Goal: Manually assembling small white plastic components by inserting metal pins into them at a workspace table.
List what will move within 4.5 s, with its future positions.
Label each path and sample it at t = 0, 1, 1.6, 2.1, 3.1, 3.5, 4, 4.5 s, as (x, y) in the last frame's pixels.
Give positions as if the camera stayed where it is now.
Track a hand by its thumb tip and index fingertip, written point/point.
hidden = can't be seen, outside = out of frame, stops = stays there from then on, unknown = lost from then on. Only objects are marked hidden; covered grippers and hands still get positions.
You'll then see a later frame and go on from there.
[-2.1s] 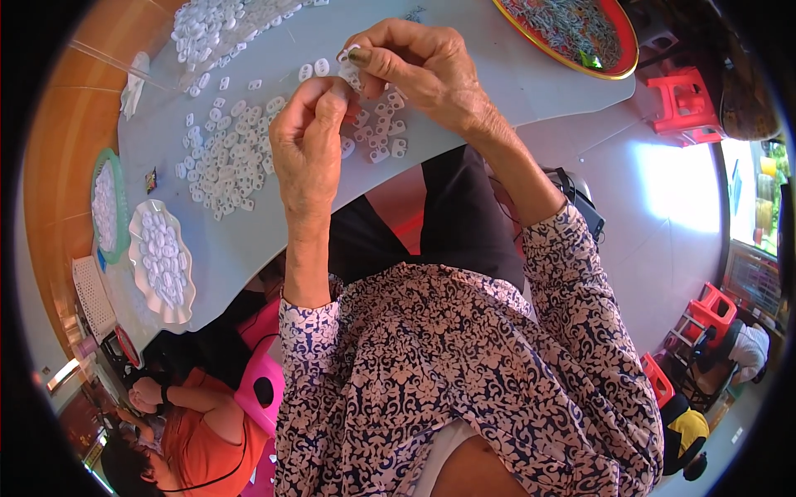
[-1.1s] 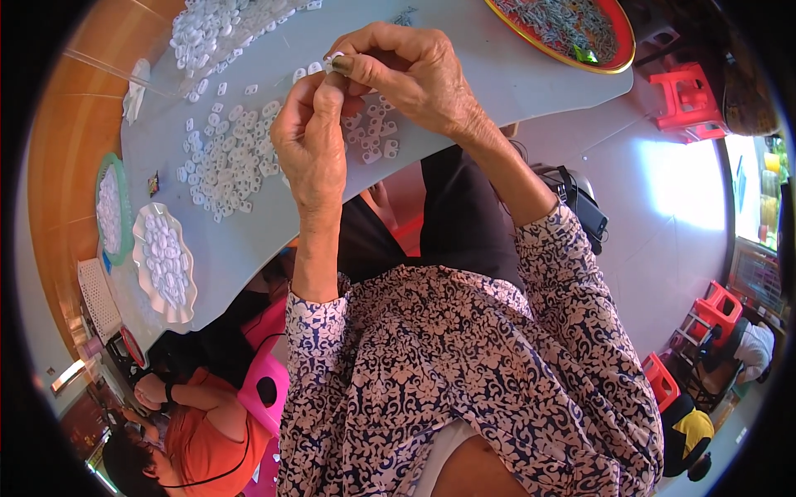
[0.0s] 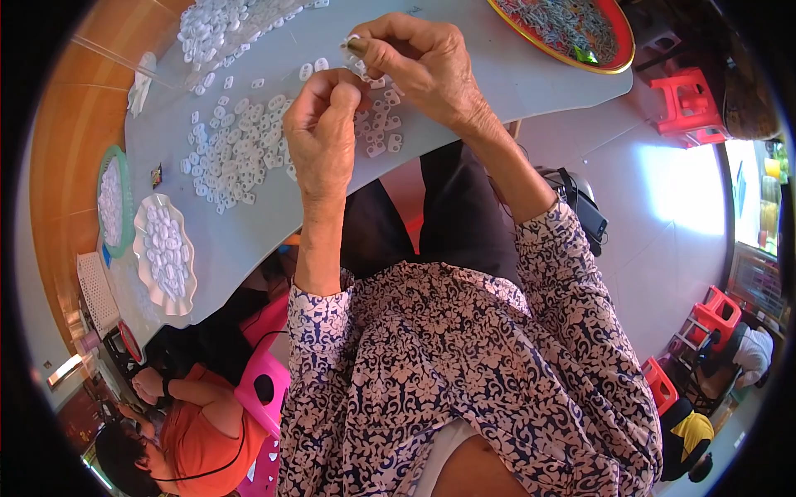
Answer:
white plastic base with two holes: (351, 43) (352, 70) (342, 80) (343, 93) (372, 98) (377, 92) (392, 90) (393, 86)
left hand: (350, 76)/(362, 83) (340, 77)/(346, 71) (339, 84)/(353, 83) (340, 98)/(351, 96) (370, 102)/(374, 110) (373, 95)/(375, 105) (387, 90)/(389, 102) (391, 91)/(394, 99)
right hand: (358, 51)/(356, 49) (365, 70)/(363, 72) (355, 74)/(355, 75) (410, 110)/(407, 103) (398, 77)/(392, 85) (398, 75)/(386, 71) (405, 65)/(394, 68) (409, 67)/(401, 60)

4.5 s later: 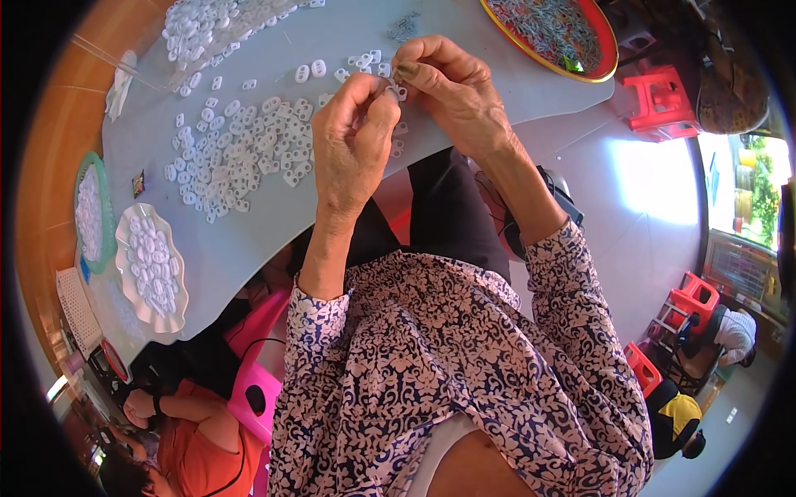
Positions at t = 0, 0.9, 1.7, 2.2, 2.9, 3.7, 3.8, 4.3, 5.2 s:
white plastic base with two holes: (392, 88) (386, 89) (379, 104) (375, 106) (394, 68) (389, 71) (385, 80) (393, 74) (391, 76)
left hand: (390, 94)/(391, 102) (387, 94)/(386, 99) (384, 109)/(381, 114) (380, 114)/(371, 120) (326, 86)/(329, 80) (359, 80)/(358, 62) (363, 81)/(363, 59) (363, 67)/(366, 63) (384, 69)/(380, 84)
right hand: (410, 69)/(401, 61) (403, 73)/(395, 70) (379, 89)/(385, 88) (375, 92)/(380, 92) (399, 63)/(391, 61) (398, 74)/(390, 70) (396, 77)/(388, 74) (397, 78)/(388, 63) (397, 88)/(389, 63)

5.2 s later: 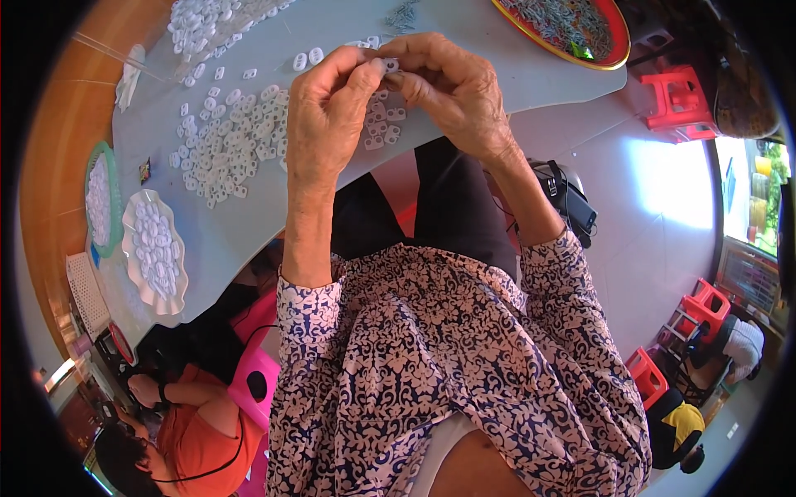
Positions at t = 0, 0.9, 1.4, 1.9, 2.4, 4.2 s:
left hand: (380, 58)/(379, 74) (366, 62)/(368, 84) (367, 64)/(365, 90) (373, 66)/(371, 88) (340, 63)/(357, 80) (337, 114)/(356, 119)
right hand: (396, 77)/(387, 53) (383, 98)/(380, 61) (382, 92)/(387, 68) (383, 90)/(391, 71) (398, 72)/(392, 58) outside

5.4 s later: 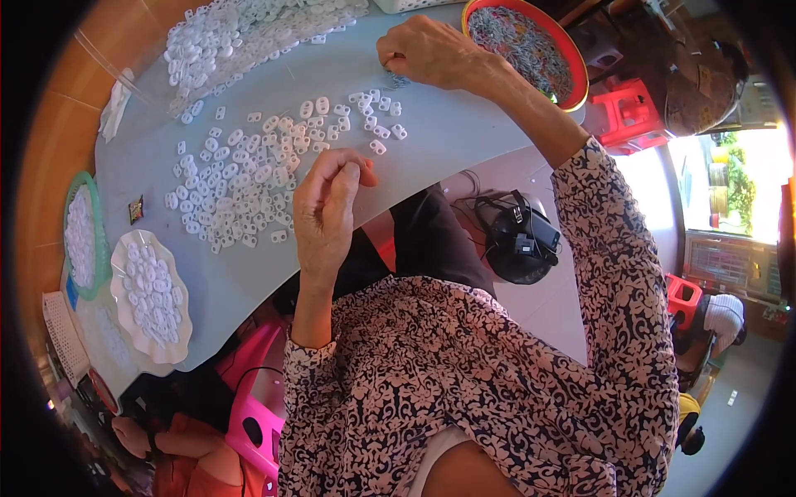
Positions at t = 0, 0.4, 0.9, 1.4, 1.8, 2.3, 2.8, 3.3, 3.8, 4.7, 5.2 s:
white plastic base with two holes: hidden hidden hidden hidden hidden hidden hidden hidden (336, 97) (345, 108) (355, 117)
right hand: (390, 61)/(390, 61) (385, 76)/(384, 77) (365, 88)/(365, 91) (366, 96)/(363, 94) (371, 97)/(372, 93) (362, 83)/(350, 76) (347, 91)/(345, 85) (345, 88)/(336, 81) (349, 98)/(340, 93) (365, 115)/(344, 100) (366, 112)/(362, 111)

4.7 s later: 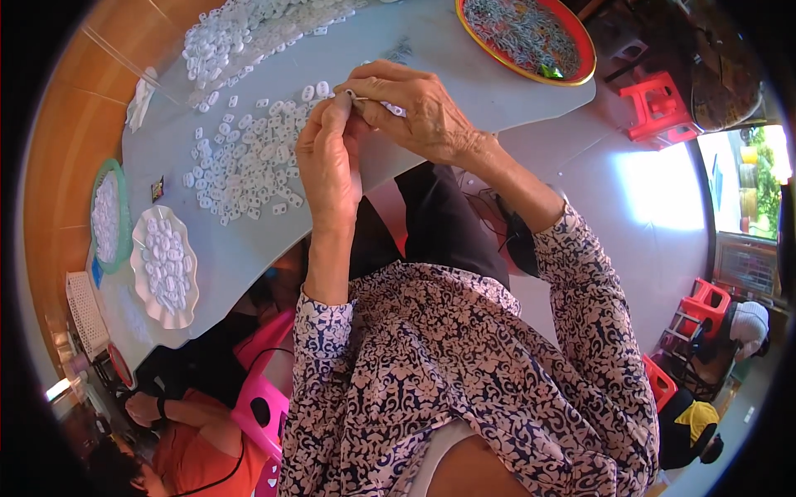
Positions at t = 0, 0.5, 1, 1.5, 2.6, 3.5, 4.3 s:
white plastic base with two holes: (350, 94) (359, 103) (373, 125) (382, 129) (395, 131) (370, 123) (387, 120)
left hand: (335, 96)/(354, 97) (359, 108)/(372, 116) (366, 128)/(380, 128) (374, 131)/(386, 131) (389, 134)/(399, 135) (364, 125)/(378, 127) (381, 120)/(386, 128)
right hand: (368, 101)/(349, 87) (369, 98)/(368, 97) (390, 9)/(382, 4) (382, 27)/(379, 24) (316, 44)/(309, 43) (366, 68)/(358, 57) (395, 99)/(384, 85)

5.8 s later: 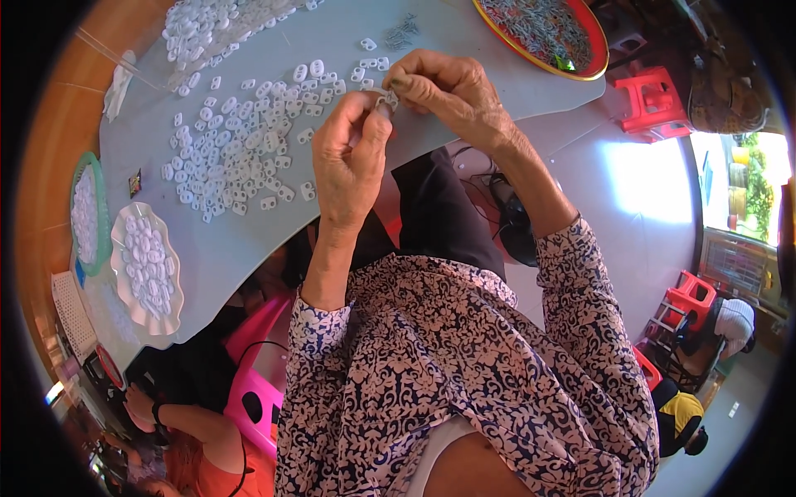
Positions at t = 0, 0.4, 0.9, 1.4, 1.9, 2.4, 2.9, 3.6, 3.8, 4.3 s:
white plastic base with two holes: (388, 101) (388, 102) (360, 62) (335, 58) (371, 100) (376, 89) (379, 89) stops
white oval plastic cap: (300, 73) (300, 73) (300, 73) (320, 75) (340, 78) (360, 81) (372, 79) (382, 77) stops
left hand: (386, 106)/(386, 112) (385, 104)/(392, 107) (373, 103)/(375, 108) (320, 104)/(317, 93) (320, 96)/(316, 83) (352, 81)/(356, 76) (356, 76)/(358, 73) (373, 74)/(372, 91) (372, 78)/(371, 94) (368, 82)/(371, 101)
right hand: (392, 82)/(393, 90) (390, 90)/(394, 93) (369, 62)/(364, 65) (342, 52)/(339, 51) (382, 98)/(379, 91) (389, 89)/(381, 82) (392, 92)/(380, 71) (394, 88)/(384, 70) (393, 88)/(384, 72) (387, 100)/(378, 71)

